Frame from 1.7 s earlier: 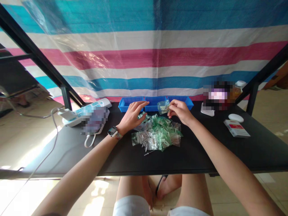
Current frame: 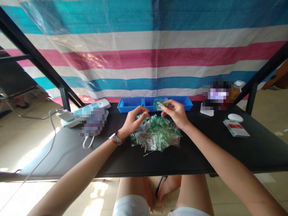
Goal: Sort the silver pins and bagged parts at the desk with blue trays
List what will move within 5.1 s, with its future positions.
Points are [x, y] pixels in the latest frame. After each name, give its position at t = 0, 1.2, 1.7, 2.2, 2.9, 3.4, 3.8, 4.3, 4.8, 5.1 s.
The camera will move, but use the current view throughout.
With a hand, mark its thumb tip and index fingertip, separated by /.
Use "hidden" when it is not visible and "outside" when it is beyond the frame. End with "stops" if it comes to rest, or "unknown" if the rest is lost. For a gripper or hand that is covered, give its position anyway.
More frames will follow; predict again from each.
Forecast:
green bag of pins: [160, 104] [174, 103] [174, 103] [174, 103] hidden hidden hidden hidden hidden hidden
green bag of pins: hidden [164, 113] [153, 116] [153, 115] [157, 109] [177, 104] stops
silver pin: hidden hidden hidden hidden hidden [171, 113] [171, 113] [168, 114] [153, 121] [150, 119]
left hand: [149, 114]/[148, 114] [152, 121]/[155, 113] [152, 117]/[154, 116] [149, 116]/[153, 108] [149, 116]/[148, 116] [144, 116]/[145, 117] [148, 122]/[152, 119] [149, 121]/[152, 119] [150, 122]/[150, 122] [149, 121]/[147, 123]
right hand: [161, 107]/[165, 107] [165, 112]/[161, 110] [159, 111]/[155, 111] [157, 115]/[156, 108] [162, 109]/[161, 107] [185, 99]/[184, 102] [174, 110]/[174, 112] [172, 116]/[171, 116] [153, 124]/[156, 123] [153, 123]/[155, 122]

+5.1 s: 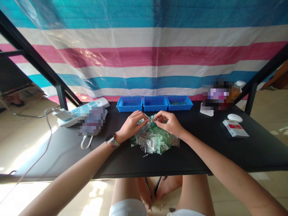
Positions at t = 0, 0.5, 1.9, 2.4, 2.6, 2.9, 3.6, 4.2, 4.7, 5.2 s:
silver pin: [150, 119] [156, 100] hidden hidden hidden hidden hidden hidden hidden hidden
green bag of pins: hidden hidden [151, 117] [177, 95] [187, 93] [184, 96] [177, 103] [177, 103] [177, 103] hidden
silver pin: [147, 155] [147, 155] [147, 155] [147, 155] [147, 155] [147, 155] [144, 159] [153, 118] [152, 118] [160, 104]
left hand: [150, 121]/[147, 123] [145, 117]/[144, 124] [149, 119]/[146, 121] [148, 118]/[149, 115] [149, 120]/[151, 118] [148, 120]/[150, 119] [148, 120]/[150, 120] [148, 120]/[150, 120] [149, 120]/[147, 123] [144, 120]/[146, 120]
right hand: [153, 122]/[155, 121] [162, 105]/[161, 102] [152, 122]/[152, 118] [177, 98]/[176, 94] [185, 95]/[184, 91] [171, 107]/[170, 110] [144, 159]/[146, 160] [154, 120]/[157, 119] [154, 120]/[156, 119] [164, 105]/[163, 102]

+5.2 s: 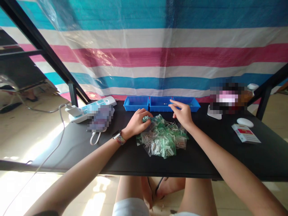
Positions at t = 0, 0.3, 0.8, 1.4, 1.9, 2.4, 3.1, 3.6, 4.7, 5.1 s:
clear bag of pins: hidden hidden hidden [154, 117] [156, 115] [141, 101] [137, 103] stops
left hand: [150, 120]/[153, 120] [155, 130]/[155, 124] [156, 124]/[156, 122] [154, 114]/[154, 113] [156, 120]/[158, 109] [140, 103]/[140, 98] [150, 119]/[152, 120] [152, 116]/[154, 119] [162, 116]/[161, 117] [160, 118]/[160, 108]
right hand: [171, 106]/[169, 103] [170, 113]/[166, 113] [166, 116]/[163, 116] [159, 124]/[155, 120] [160, 119]/[160, 114] [155, 129]/[151, 124] [147, 144]/[144, 136] [144, 139]/[146, 135] [167, 114]/[163, 111] [165, 116]/[163, 115]

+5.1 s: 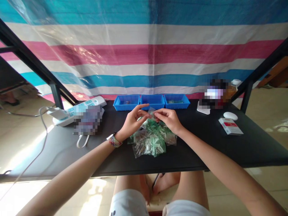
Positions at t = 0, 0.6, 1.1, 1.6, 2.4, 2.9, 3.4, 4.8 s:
clear bag of pins: [151, 113] [141, 105] [128, 102] [128, 102] [128, 102] hidden hidden hidden
clear bag of pins: hidden hidden hidden hidden [150, 115] [144, 108] [127, 102] [127, 102]
left hand: [149, 116]/[149, 107] [139, 106]/[139, 107] [123, 99]/[123, 96] [138, 110]/[140, 105] [146, 118]/[148, 114] [140, 110]/[141, 109] [125, 101]/[124, 95] [146, 115]/[146, 114]
right hand: [154, 114]/[153, 113] [158, 112]/[156, 112] [151, 124]/[144, 122] [153, 118]/[151, 120] [151, 115]/[152, 118] [154, 116]/[152, 120] [151, 125]/[148, 124] [154, 115]/[154, 111]

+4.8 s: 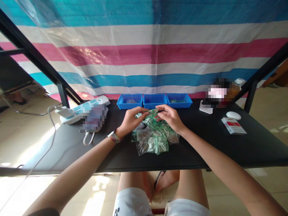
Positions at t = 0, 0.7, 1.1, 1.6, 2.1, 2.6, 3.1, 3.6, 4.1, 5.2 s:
green bag of pins: [153, 113] [174, 95] [179, 97] stops
silver pin: hidden hidden hidden [166, 119] [165, 111] [153, 112] [156, 114] hidden hidden hidden
green bag of pins: hidden hidden hidden hidden hidden hidden hidden hidden [151, 120] [152, 111]
left hand: [149, 113]/[149, 113] [146, 112]/[147, 112] [147, 117]/[150, 116] [151, 121]/[155, 118] [150, 119]/[153, 116] [151, 117]/[150, 119] [150, 116]/[149, 120] [151, 125]/[154, 119] [149, 124]/[154, 119] [150, 114]/[147, 118]
right hand: [157, 114]/[157, 110] [174, 98]/[176, 99] [174, 106]/[173, 104] [168, 119]/[167, 120] [167, 112]/[169, 111] [156, 115]/[157, 115] [156, 113]/[159, 113] [160, 115]/[157, 116] [156, 123]/[152, 122] [153, 115]/[153, 113]

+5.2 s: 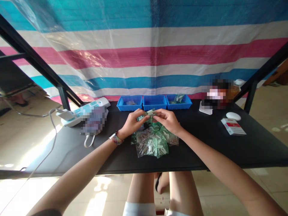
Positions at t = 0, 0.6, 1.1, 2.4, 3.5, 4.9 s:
green bag of pins: [151, 113] [179, 99] [179, 99] [179, 99] [179, 99] hidden
green bag of pins: hidden hidden [153, 118] [152, 114] [151, 116] [177, 101]
left hand: [149, 117]/[146, 120] [146, 115]/[146, 121] [147, 121]/[150, 118] [147, 119]/[151, 114] [148, 119]/[150, 112] [150, 124]/[154, 121]
right hand: [153, 117]/[152, 116] [181, 99]/[180, 98] [160, 118]/[158, 116] [157, 113]/[156, 107] [156, 114]/[155, 110] [176, 115]/[173, 114]

